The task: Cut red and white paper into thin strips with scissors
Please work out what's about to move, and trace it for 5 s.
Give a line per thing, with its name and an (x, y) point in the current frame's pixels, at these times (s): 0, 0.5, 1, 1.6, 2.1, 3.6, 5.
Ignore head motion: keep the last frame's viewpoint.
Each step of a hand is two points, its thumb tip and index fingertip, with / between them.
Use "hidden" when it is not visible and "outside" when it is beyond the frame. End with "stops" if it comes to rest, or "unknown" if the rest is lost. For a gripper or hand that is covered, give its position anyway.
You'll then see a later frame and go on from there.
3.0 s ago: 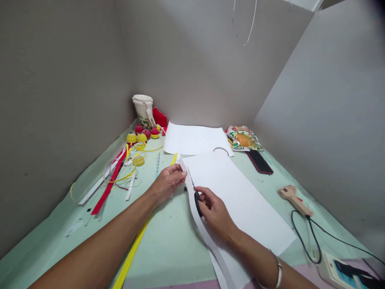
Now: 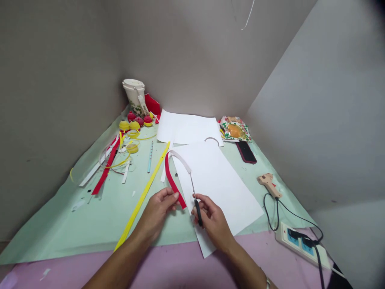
black-handled scissors: (196, 202) (195, 213) (195, 214) (193, 217) (193, 217) (192, 219) (195, 213)
red paper strip with white back: (167, 163) (140, 170) (162, 165) (158, 165) (159, 165) (164, 168) (182, 196)
left hand: (180, 194)/(180, 197) (164, 193)/(161, 191) (177, 191)/(176, 199) (177, 192)/(178, 192) (178, 193)/(180, 192) (180, 194)/(182, 191) (192, 209)/(191, 210)
right hand: (194, 208)/(192, 197) (190, 229)/(189, 207) (191, 229)/(190, 213) (188, 234)/(187, 217) (189, 233)/(187, 219) (189, 236)/(187, 220) (186, 228)/(189, 208)

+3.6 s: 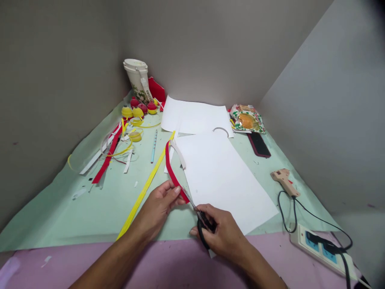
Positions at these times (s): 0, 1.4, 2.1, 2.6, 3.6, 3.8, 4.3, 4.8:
black-handled scissors: (198, 214) (201, 208) (197, 227) (204, 223) (211, 216) (211, 219) (211, 214) (207, 207)
red paper strip with white back: (168, 158) (186, 189) (163, 182) (172, 190) (181, 179) (162, 191) (159, 186) (172, 191)
left hand: (185, 187)/(187, 184) (198, 205)/(196, 205) (154, 151)/(158, 151) (152, 154)/(156, 154) (153, 158)/(154, 156) (151, 160)/(149, 158) (154, 161)/(152, 160) (165, 167)/(166, 166)
right hand: (194, 232)/(192, 215) (191, 224)/(194, 202) (198, 256)/(191, 233) (209, 253)/(200, 234) (213, 241)/(205, 221) (215, 242)/(202, 223) (210, 230)/(202, 214) (203, 220)/(200, 201)

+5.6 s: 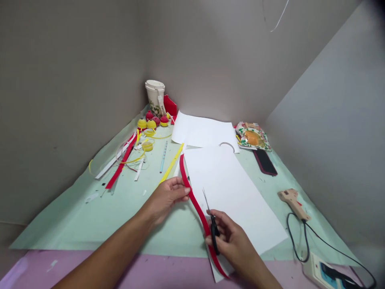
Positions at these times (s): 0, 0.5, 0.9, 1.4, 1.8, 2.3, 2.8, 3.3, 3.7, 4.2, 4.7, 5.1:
black-handled scissors: (212, 221) (211, 224) (211, 224) (211, 226) (210, 226) (208, 225) (207, 226) (203, 230) (202, 235) (211, 212) (194, 187) (200, 182)
red paper strip with white back: (200, 214) (203, 221) (202, 227) (203, 228) (200, 229) (201, 228) (201, 228) (199, 229) (195, 229) (199, 230) (196, 219) (200, 218)
left hand: (193, 190)/(190, 185) (194, 191)/(191, 188) (189, 186)/(191, 186) (193, 188)/(189, 187) (193, 188)/(189, 188) (197, 194)/(193, 195) (203, 201)/(199, 202) (193, 184)/(192, 189) (185, 177)/(184, 178) (180, 175)/(181, 179) (176, 172)/(176, 173) (178, 173)/(178, 174)
right hand: (209, 240)/(206, 214) (206, 245)/(203, 219) (205, 242)/(203, 219) (205, 245)/(202, 220) (204, 243)/(202, 220) (204, 233)/(200, 219) (197, 245)/(199, 221) (198, 253)/(195, 229) (197, 260)/(194, 234) (207, 220)/(203, 207) (196, 196)/(192, 181) (200, 191)/(198, 178)

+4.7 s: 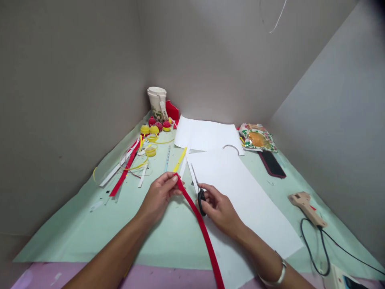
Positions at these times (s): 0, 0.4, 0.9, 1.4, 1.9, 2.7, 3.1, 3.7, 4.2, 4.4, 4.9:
black-handled scissors: (200, 192) (205, 187) (198, 197) (198, 197) (197, 200) (196, 199) (196, 200) (196, 199) (198, 198) (198, 197) (196, 200)
red paper strip with white back: (203, 226) (207, 226) (210, 227) (206, 228) (203, 236) (203, 236) (206, 236) (207, 234) (208, 233) stops
right hand: (202, 202)/(197, 186) (206, 196)/(203, 182) (202, 206)/(195, 190) (201, 208)/(195, 192) (201, 211)/(193, 195) (200, 211)/(192, 195) (201, 211)/(192, 195) (201, 211)/(192, 195) (202, 208)/(194, 193) (202, 209)/(195, 194) (201, 212)/(192, 196)

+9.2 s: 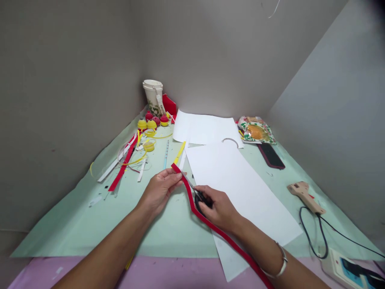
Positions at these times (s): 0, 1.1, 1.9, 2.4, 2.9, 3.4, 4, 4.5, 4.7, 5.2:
black-handled scissors: (196, 193) (196, 194) (203, 186) (201, 188) (200, 189) (198, 196) stops
red paper strip with white back: (214, 228) (213, 226) (217, 222) (218, 223) (212, 218) (206, 223) stops
right hand: (201, 205)/(193, 191) (199, 205)/(193, 191) (199, 194)/(197, 186) (196, 200)/(196, 186) (200, 197)/(196, 188) (201, 206)/(193, 194) (198, 205)/(193, 195) stops

